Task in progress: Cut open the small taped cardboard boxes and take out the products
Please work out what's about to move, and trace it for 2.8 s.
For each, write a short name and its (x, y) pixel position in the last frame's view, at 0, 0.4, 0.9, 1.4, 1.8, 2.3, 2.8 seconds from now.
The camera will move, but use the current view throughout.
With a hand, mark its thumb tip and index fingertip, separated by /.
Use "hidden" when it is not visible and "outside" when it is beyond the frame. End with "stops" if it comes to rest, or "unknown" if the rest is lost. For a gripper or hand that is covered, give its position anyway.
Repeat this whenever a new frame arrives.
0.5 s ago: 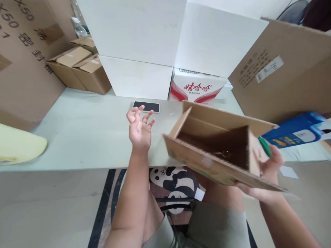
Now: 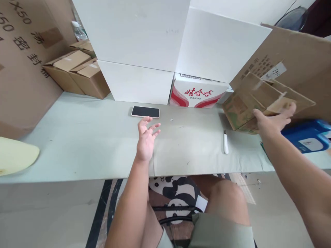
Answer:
open brown cardboard box with green print: (256, 105) (238, 93) hidden hidden hidden (227, 105) (227, 105)
small taped cardboard box: (92, 79) (92, 79) (92, 79) (88, 81) (60, 107) (76, 108) (126, 120)
left hand: (149, 131)/(149, 119) (154, 129)/(155, 119) (128, 127)/(133, 132) (107, 128)/(113, 134) (68, 139)/(65, 137) (92, 130)/(87, 127) (132, 123)/(131, 118)
right hand: (249, 114)/(290, 106) (219, 105)/(221, 105) (121, 110)/(118, 108) (80, 90)/(88, 85) (124, 122)/(121, 112) (100, 125)/(104, 99) (184, 148)/(188, 130)

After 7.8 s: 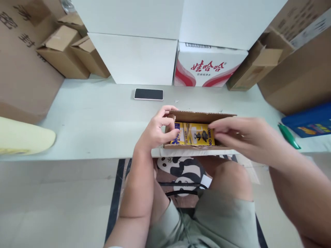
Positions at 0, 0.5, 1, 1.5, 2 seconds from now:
small taped cardboard box: (199, 131) (193, 136) (201, 136) (207, 133) (185, 126)
yellow product carton: (192, 134) (194, 132) (195, 129) (196, 135) (221, 106)
left hand: (178, 131)/(169, 137) (173, 124)/(170, 134) (182, 120)/(180, 129) (189, 127)/(186, 133) (162, 116)/(168, 123)

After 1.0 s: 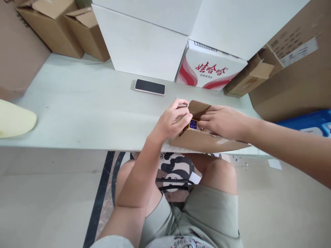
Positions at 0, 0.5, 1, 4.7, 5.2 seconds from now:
small taped cardboard box: (207, 132) (212, 129) (194, 121) (287, 132) (260, 86)
yellow product carton: (197, 126) (195, 132) (232, 105) (236, 79) (236, 79)
left hand: (190, 115)/(186, 124) (195, 123)/(191, 129) (176, 108)/(176, 117) (193, 132)/(200, 125) (183, 119)/(183, 123)
right hand: (204, 130)/(200, 131) (199, 131)/(190, 127) (241, 135)/(267, 90) (230, 157)/(280, 131) (239, 99)/(264, 108)

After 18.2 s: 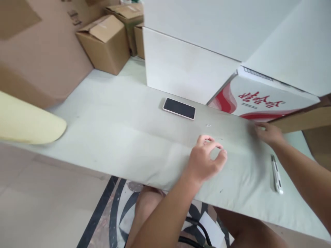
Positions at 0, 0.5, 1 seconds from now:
left hand: (225, 152)/(223, 151) (153, 135)/(154, 148) (126, 127)/(125, 142)
right hand: (252, 126)/(253, 129) (130, 92)/(128, 87) (91, 51)/(109, 52)

